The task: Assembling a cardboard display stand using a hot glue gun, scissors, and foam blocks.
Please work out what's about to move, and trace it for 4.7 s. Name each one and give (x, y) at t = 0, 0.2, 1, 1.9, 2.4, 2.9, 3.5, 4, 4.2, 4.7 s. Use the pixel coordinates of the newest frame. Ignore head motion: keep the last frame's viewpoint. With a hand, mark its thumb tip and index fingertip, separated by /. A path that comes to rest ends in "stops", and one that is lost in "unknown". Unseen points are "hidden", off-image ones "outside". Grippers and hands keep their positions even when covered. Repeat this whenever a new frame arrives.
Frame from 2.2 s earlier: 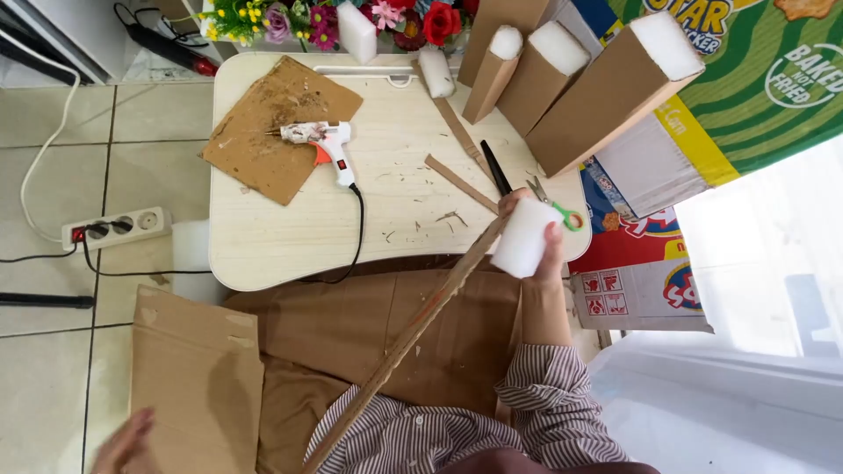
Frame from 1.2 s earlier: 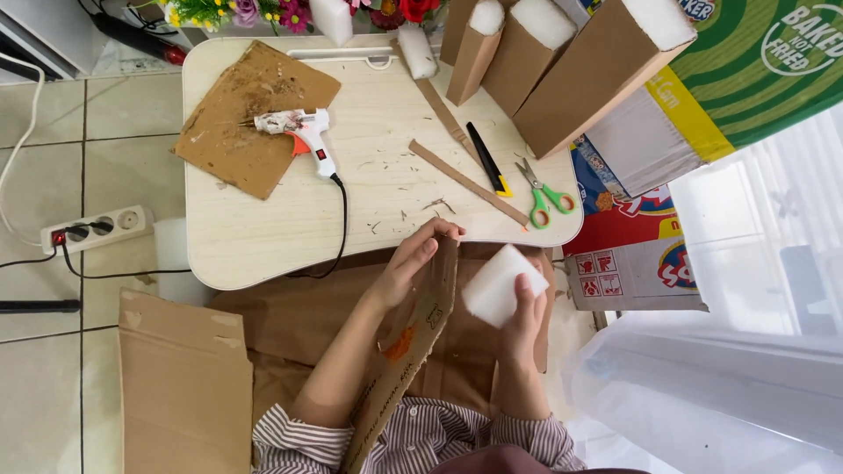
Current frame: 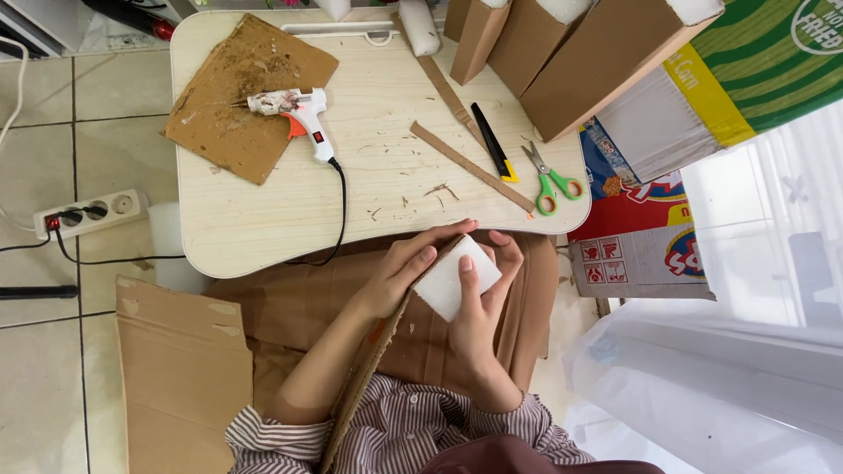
white foam block: (456, 278) (441, 288) (444, 311) (433, 310) (399, 345) (416, 324) (432, 304) (438, 292) (441, 294) (450, 291)
long printed Good Day cardboard strip: (371, 353) (359, 358) (360, 380) (348, 393) (336, 406) (342, 399) (341, 395) (352, 382) (359, 383) (357, 393)
left hand: (434, 250)/(470, 229) (421, 248)/(467, 249) (426, 254)/(463, 265) (403, 270)/(443, 281) (375, 313)/(401, 310) (396, 283)/(426, 292) (403, 262)/(442, 275) (397, 254)/(448, 243) (399, 256)/(449, 244) (410, 268)/(452, 239)
right hand: (473, 257)/(499, 235) (459, 290)/(498, 249) (405, 329)/(467, 294) (414, 334)/(458, 292) (362, 337)/(457, 320) (411, 356)/(437, 288) (413, 326)/(456, 286) (409, 307)/(468, 280) (407, 304)/(467, 285) (422, 317)/(473, 272)

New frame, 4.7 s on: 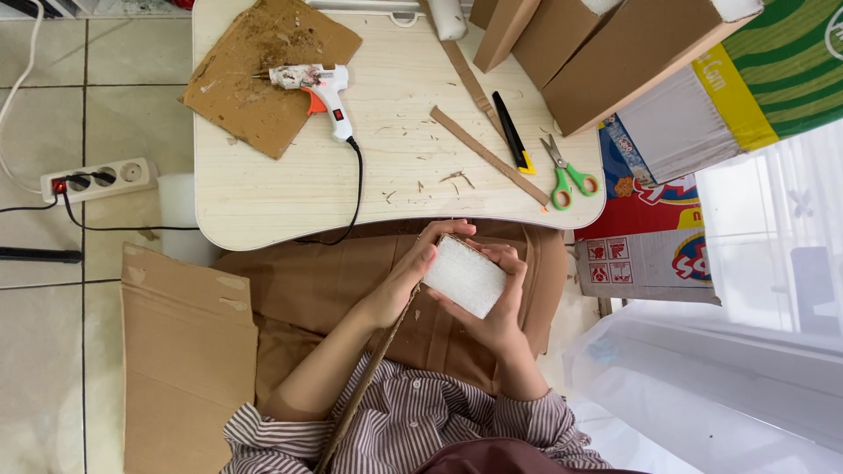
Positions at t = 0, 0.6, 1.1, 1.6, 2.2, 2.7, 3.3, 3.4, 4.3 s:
white foam block: (464, 276) (611, 227) (777, 290) (500, 269) (475, 166) (392, 231) (426, 242) (457, 236) (392, 318)
long printed Good Day cardboard strip: (367, 371) (426, 340) (363, 213) (386, 227) (426, 153) (350, 221) (349, 225) (339, 229) (392, 284)
left hand: (432, 248)/(472, 222) (397, 358)/(398, 362) (242, 226)/(267, 227) (364, 256)/(364, 267) (262, 308)/(304, 297) (239, 398)/(268, 364) (266, 320)/(307, 234) (264, 309)/(308, 225) (280, 388)/(344, 305)
right hand: (434, 301)/(489, 259) (637, 253)/(583, 189) (798, 304)/(754, 249) (524, 287)/(469, 242) (491, 171)/(491, 143) (393, 255)/(402, 209) (429, 273)/(429, 212) (468, 255)/(465, 210) (412, 342)/(407, 275)

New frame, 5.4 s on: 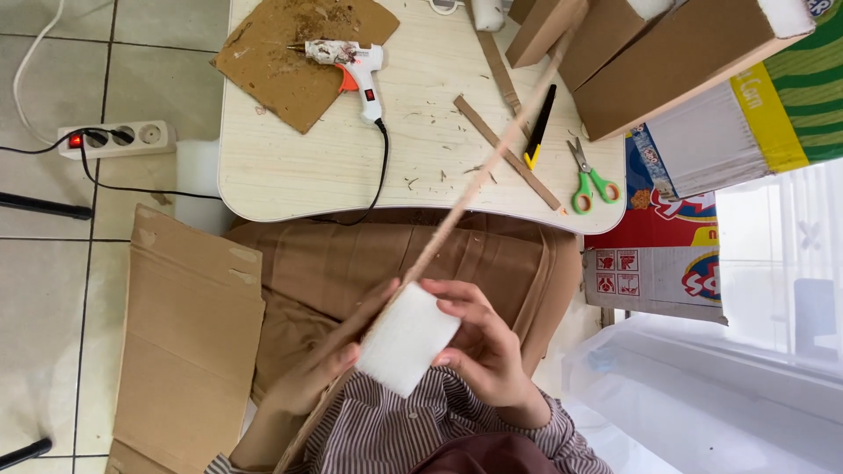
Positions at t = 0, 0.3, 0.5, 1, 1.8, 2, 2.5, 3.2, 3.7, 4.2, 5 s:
white foam block: (407, 338) (431, 270) (463, 223) (470, 215) (467, 296) (458, 283) (438, 283) (419, 265) (410, 260) (404, 257) (394, 247)
long printed Good Day cardboard strip: (441, 234) (412, 192) (431, 170) (444, 169) (455, 174) (449, 182) (449, 161) (457, 142) (452, 140) (439, 134) (445, 131)
left hand: (364, 349)/(397, 286) (404, 288)/(415, 222) (442, 240)/(442, 178) (453, 225)/(446, 166) (448, 219)/(457, 174) (425, 274)/(442, 218) (378, 282)/(420, 227) (437, 342)/(396, 236) (438, 327)/(389, 232) (409, 320)/(372, 225) (427, 312)/(375, 219)
right hand: (433, 362)/(437, 308) (465, 275)/(460, 223) (461, 227)/(484, 182) (454, 217)/(483, 168) (455, 316)/(485, 251) (445, 293)/(472, 239) (456, 300)/(463, 240) (434, 296)/(449, 231) (428, 291)/(441, 230) (421, 291)/(437, 230) (415, 273)/(429, 227)

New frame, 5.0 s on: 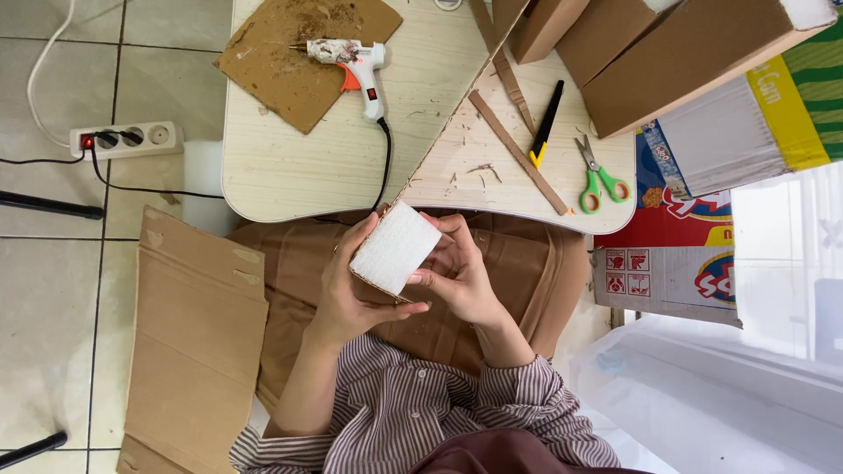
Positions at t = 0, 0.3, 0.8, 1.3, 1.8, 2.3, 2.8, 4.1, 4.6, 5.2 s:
white foam block: (395, 248) (392, 246) (392, 249) (405, 305) (403, 301) (395, 291) (376, 282) (364, 253) (389, 265) (440, 251)
long printed Good Day cardboard strip: (445, 129) (447, 128) (433, 125) (444, 133) (446, 135) (474, 136) (469, 125) (597, 210) (582, 303) (611, 274)
left hand: (428, 314)/(375, 220) (425, 300)/(370, 220) (402, 324)/(343, 218) (393, 341)/(379, 239) (407, 368)/(375, 248) (422, 342)/(387, 238) (414, 334)/(367, 229) (364, 270)/(368, 237) (428, 304)/(361, 216) (481, 317)/(417, 233)
right hand: (416, 273)/(431, 227) (414, 270)/(428, 227) (413, 263)/(413, 213) (423, 302)/(410, 258) (420, 294)/(406, 251) (411, 283)/(407, 259) (385, 269)/(385, 247) (452, 266)/(494, 246) (475, 278)/(500, 264) (537, 271)/(529, 236)

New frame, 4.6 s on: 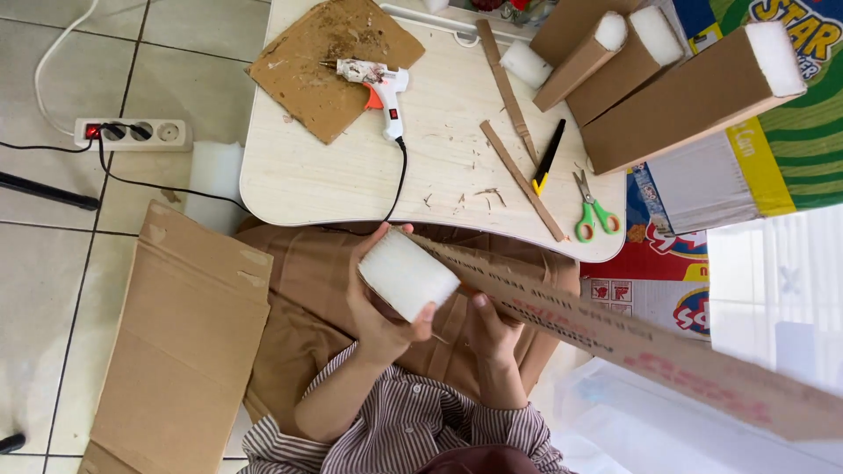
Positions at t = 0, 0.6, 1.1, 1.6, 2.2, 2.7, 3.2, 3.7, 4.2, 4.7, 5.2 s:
white foam block: (408, 274) (456, 264) (418, 243) (415, 240) (416, 232) (427, 235) (430, 224) (439, 233) (431, 266) (360, 200) (372, 193)
long printed Good Day cardboard strip: (580, 323) (605, 298) (597, 269) (596, 253) (582, 317) (537, 338) (551, 328) (561, 311) (555, 316) (460, 244) (454, 226)
left hand: (443, 312)/(384, 227) (491, 328)/(436, 246) (460, 268)/(397, 228) (443, 272)/(408, 222) (462, 255)/(405, 218) (474, 240)/(407, 226) (469, 245)/(397, 189) (470, 263)/(415, 206) (468, 289)/(410, 246) (390, 216)/(339, 198) (398, 209)/(349, 191)
right hand: (475, 297)/(500, 284) (532, 294)/(526, 261) (495, 280)/(502, 265) (481, 280)/(497, 262) (517, 307)/(542, 290) (488, 297)/(516, 294) (493, 285)/(505, 270) (514, 288)/(519, 254) (504, 300)/(505, 261) (439, 270)/(454, 242) (457, 265)/(460, 239)

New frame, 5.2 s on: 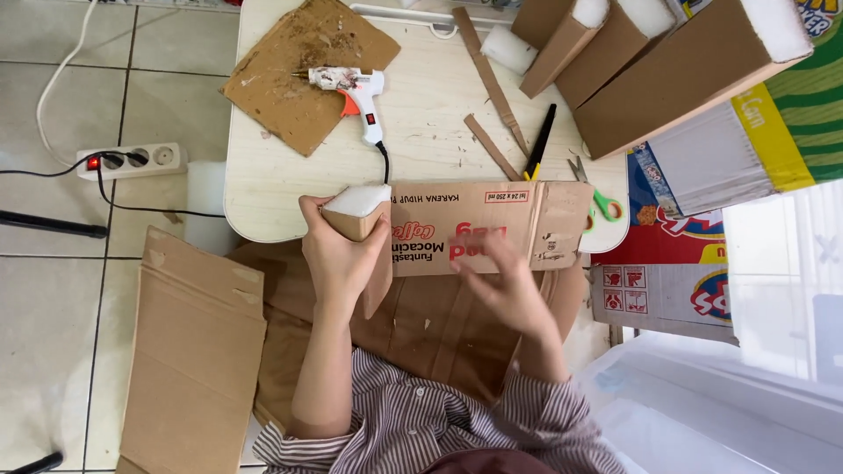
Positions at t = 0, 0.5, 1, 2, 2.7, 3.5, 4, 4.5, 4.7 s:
white foam block: (357, 203) (361, 240) (380, 256) (402, 314) (391, 290) (419, 346) (408, 341) (384, 321) (356, 296)
long printed Good Day cardboard strip: (445, 229) (449, 242) (458, 271) (467, 350) (463, 323) (485, 284) (487, 297) (489, 288) (490, 276)
left hand: (385, 217)/(335, 202) (394, 248)/(336, 236) (409, 266)/(350, 233) (428, 368)/(415, 287) (419, 327)/(397, 270) (447, 391)/(415, 295) (438, 392)/(405, 294) (417, 372)/(381, 279) (386, 346)/(363, 265)
right hand: (450, 269)/(451, 243) (414, 246)/(400, 209) (423, 274)/(413, 245) (441, 312)/(431, 303) (428, 291)/(432, 273) (434, 394)/(438, 319) (427, 396)/(446, 317) (437, 363)/(429, 313) (477, 351)/(467, 326)

